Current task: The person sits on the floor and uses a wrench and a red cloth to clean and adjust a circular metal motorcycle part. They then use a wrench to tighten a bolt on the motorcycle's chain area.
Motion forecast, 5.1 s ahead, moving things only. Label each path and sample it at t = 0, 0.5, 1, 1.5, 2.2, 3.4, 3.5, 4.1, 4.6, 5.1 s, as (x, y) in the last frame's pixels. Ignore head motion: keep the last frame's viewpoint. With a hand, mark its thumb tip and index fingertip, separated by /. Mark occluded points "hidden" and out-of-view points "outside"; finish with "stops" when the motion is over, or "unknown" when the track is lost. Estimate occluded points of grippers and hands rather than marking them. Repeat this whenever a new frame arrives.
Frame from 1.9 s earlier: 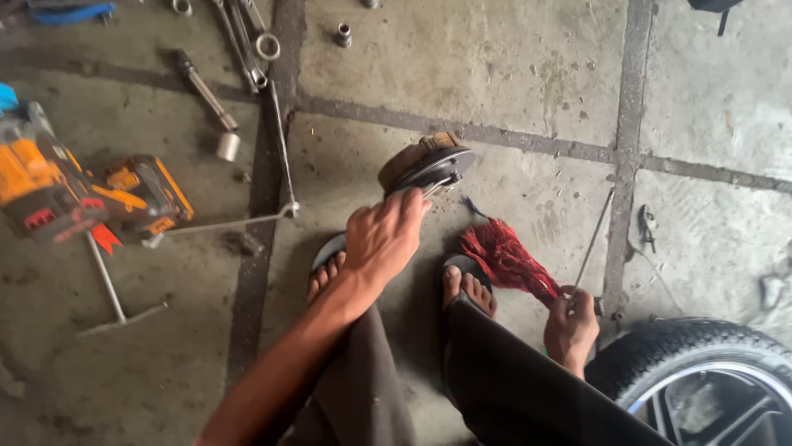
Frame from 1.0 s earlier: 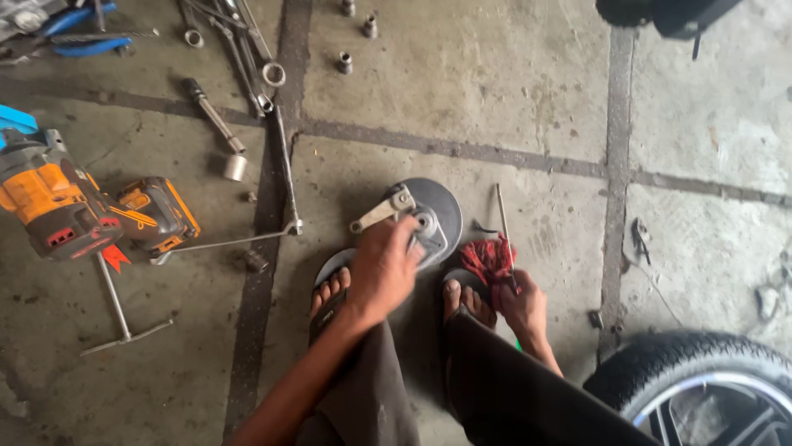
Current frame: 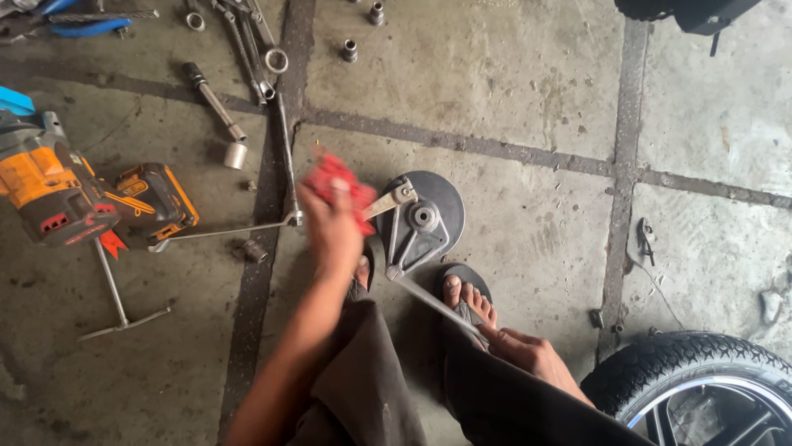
red cloth: (343, 192) (363, 211) (360, 201) (361, 197) (367, 204) (369, 219) stops
long green-handled screwdriver: (470, 328) (469, 275) (466, 261) (482, 250) (489, 257) (489, 268) (488, 270) (476, 287) (476, 268) (478, 266)
left hand: (337, 185)/(327, 180) (372, 218)/(360, 205) (369, 210)/(355, 196) (371, 204)/(357, 191) (376, 212)/(363, 198) (380, 226)/(368, 215) (381, 227)/(369, 217) (383, 232)/(378, 214) (381, 226)/(377, 210) (381, 226)/(376, 211)
right hand: (488, 353)/(474, 312) (471, 297)/(472, 274) (463, 282)/(467, 259) (494, 277)/(481, 244) (496, 283)/(486, 251) (481, 296)/(484, 260) (474, 291)/(480, 260) (479, 301)/(480, 282) (481, 287)/(475, 263) (471, 285)/(478, 260)

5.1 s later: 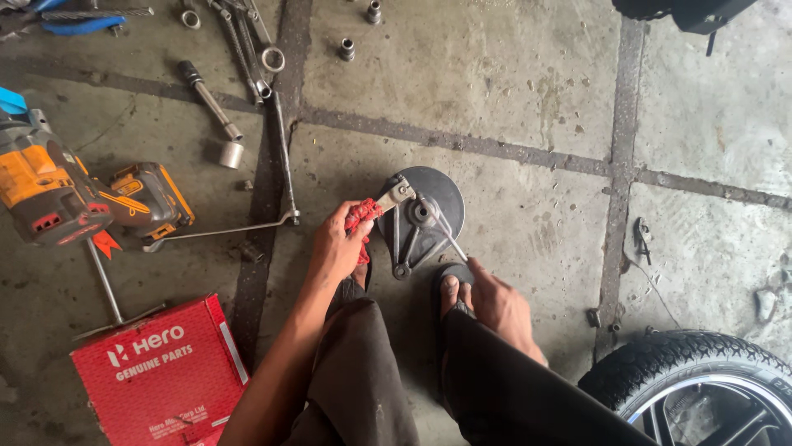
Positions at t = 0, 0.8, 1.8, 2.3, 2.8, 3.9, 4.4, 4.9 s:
circular metal drum brake panel: (421, 212) (421, 211) (420, 210) (420, 208) (420, 208) (425, 189) (433, 204) (428, 216)
red cloth: (361, 216) (361, 215) (360, 215) (360, 216) (359, 215) (421, 224) (403, 212) (397, 179)
long green-handled screwdriver: (469, 263) (454, 279) (450, 291) (451, 283) (446, 278) (517, 286) (519, 290) (514, 300)
left hand: (369, 222)/(365, 207) (369, 221)/(363, 207) (368, 221)/(363, 207) (367, 222)/(361, 208) (369, 223)/(362, 208) (412, 225)/(410, 220) (394, 213)/(402, 212) (390, 213)/(391, 217)
right hand: (462, 282)/(469, 256) (455, 288)/(452, 273) (456, 292)/(434, 290) (457, 278)/(435, 269) (449, 281)/(434, 272) (519, 304)/(512, 287) (524, 310)/(519, 293) (518, 316)/(515, 302)

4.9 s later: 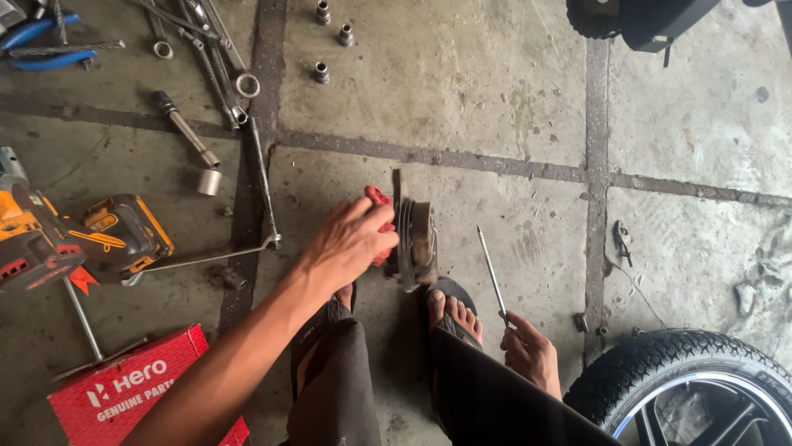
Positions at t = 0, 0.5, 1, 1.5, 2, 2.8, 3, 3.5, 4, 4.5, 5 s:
circular metal drum brake panel: (415, 242) (391, 237) (391, 237) (388, 235) (418, 251) (400, 243) (402, 232) (406, 232) (403, 230) (402, 230) (409, 226)
red cloth: (380, 213) (336, 208) (300, 230) (274, 242) stops
long green-handled screwdriver: (505, 316) (502, 322) (502, 321) (494, 315) (501, 311) (501, 303) (471, 304) (479, 287) (483, 295) (485, 307) (490, 311)
left hand: (377, 242)/(378, 246) (333, 210)/(344, 201) (311, 234)/(285, 208) (366, 189)/(334, 186) (416, 268)/(395, 227) (400, 271)/(397, 220) (411, 248)/(368, 180) (410, 255)/(363, 185) (413, 253)/(365, 182) (412, 251)/(365, 178) (417, 251)/(375, 178)
right hand: (510, 331)/(506, 317) (504, 338)/(504, 318) (506, 335)/(505, 317) (491, 334)/(486, 330) (501, 327)/(493, 318) (498, 325)/(500, 293) (481, 317)/(472, 289) (478, 295)/(467, 266) (472, 304)/(460, 273) (468, 308)/(456, 273) (462, 305)/(450, 266)

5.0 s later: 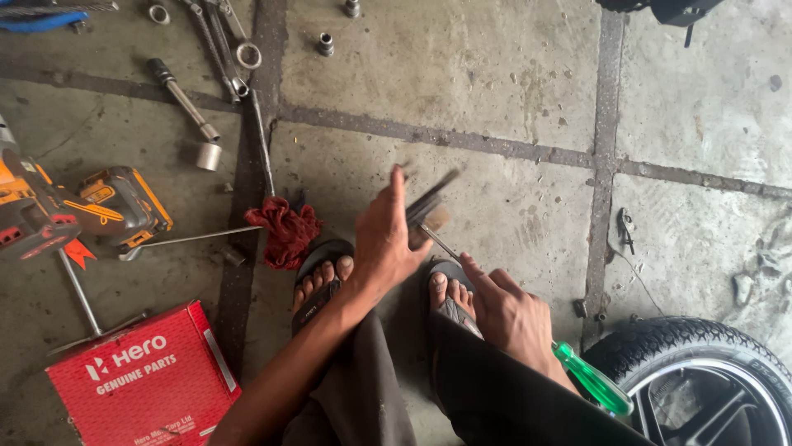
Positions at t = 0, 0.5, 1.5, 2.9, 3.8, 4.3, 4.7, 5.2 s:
circular metal drum brake panel: (424, 214) (419, 207) (424, 209) (433, 185) (404, 144) (404, 142) (396, 164) (422, 167)
long green-handled screwdriver: (507, 300) (507, 304) (511, 293) (520, 293) (526, 303) (523, 307) (510, 302) (521, 303)
left hand: (431, 240)/(390, 165) (426, 235)/(382, 160) (429, 234)/(385, 156) (431, 217)/(420, 137) (396, 198)/(425, 174) (418, 176)/(419, 187) (374, 196)/(372, 212) (408, 213)/(366, 169)
right hand: (478, 294)/(465, 256) (476, 293)/(462, 256) (488, 284)/(472, 256) (521, 307)/(522, 281) (521, 315)/(522, 289) (517, 316)/(516, 292) stops

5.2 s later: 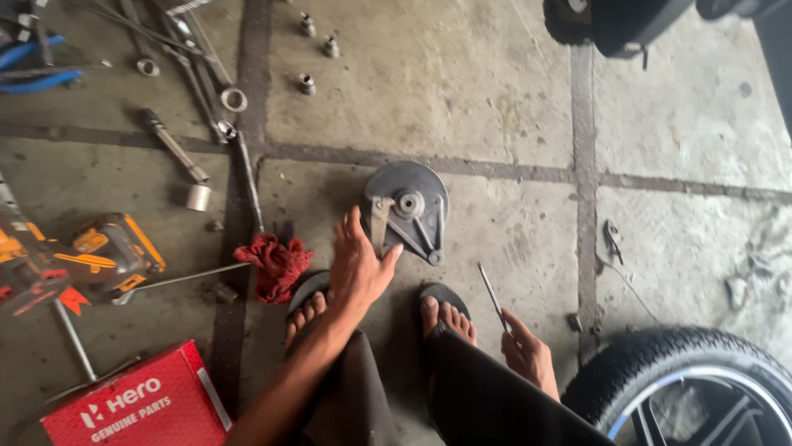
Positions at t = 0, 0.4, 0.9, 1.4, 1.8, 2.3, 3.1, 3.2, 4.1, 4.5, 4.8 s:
circular metal drum brake panel: (407, 206) (415, 197) (370, 236) (368, 227) (368, 227) (366, 226) (364, 235) (367, 242) (370, 219) (355, 223) (355, 223)
red cloth: (276, 265) (276, 265) (276, 265) (274, 268) (399, 291) (443, 313) (340, 189) (327, 213) (458, 189) (263, 219) (219, 205)
long green-handled screwdriver: (509, 330) (506, 326) (503, 326) (502, 318) (457, 354) stops
left hand: (397, 248)/(355, 210) (413, 228)/(405, 210) (328, 193)/(320, 212) (265, 283)/(264, 253) (388, 303)/(378, 263) (359, 255)/(349, 235) (368, 259)/(322, 210) (369, 258)/(325, 210) (368, 254)/(324, 191) (272, 231)/(252, 194) (250, 226)/(217, 180)
right hand: (506, 336)/(504, 314) (503, 336)/(502, 313) (504, 337)/(502, 314) (511, 322)/(516, 295) (419, 314)/(413, 261) (442, 314)/(456, 310) (353, 209)/(342, 189) (330, 215)/(314, 202) (451, 185)/(448, 176) (384, 259)/(384, 231) (374, 243)/(363, 217)

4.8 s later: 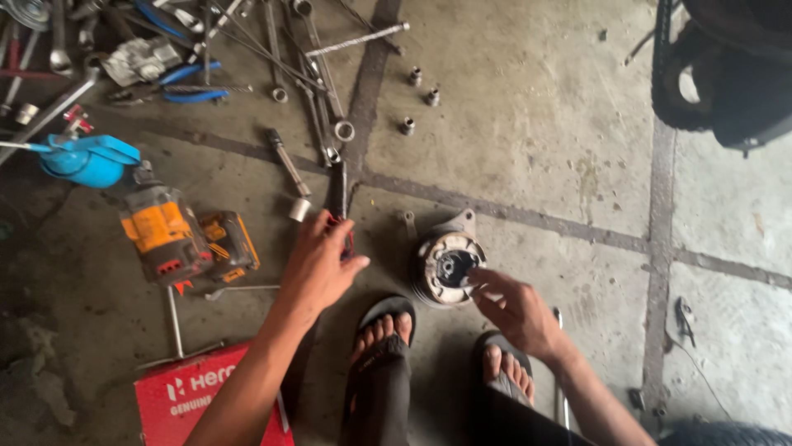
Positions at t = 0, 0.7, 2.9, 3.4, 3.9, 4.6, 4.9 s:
red cloth: (342, 238) (308, 258) stops
large double ring wrench: (52, 111) (52, 111) outside outside (515, 412) (472, 265) (463, 264)
left hand: (366, 261)/(347, 218) (330, 318)/(321, 287) outside outside outside (324, 251)/(286, 190) (304, 277)/(297, 260)
right hand: (476, 297)/(466, 271) (331, 158)/(323, 128) unknown

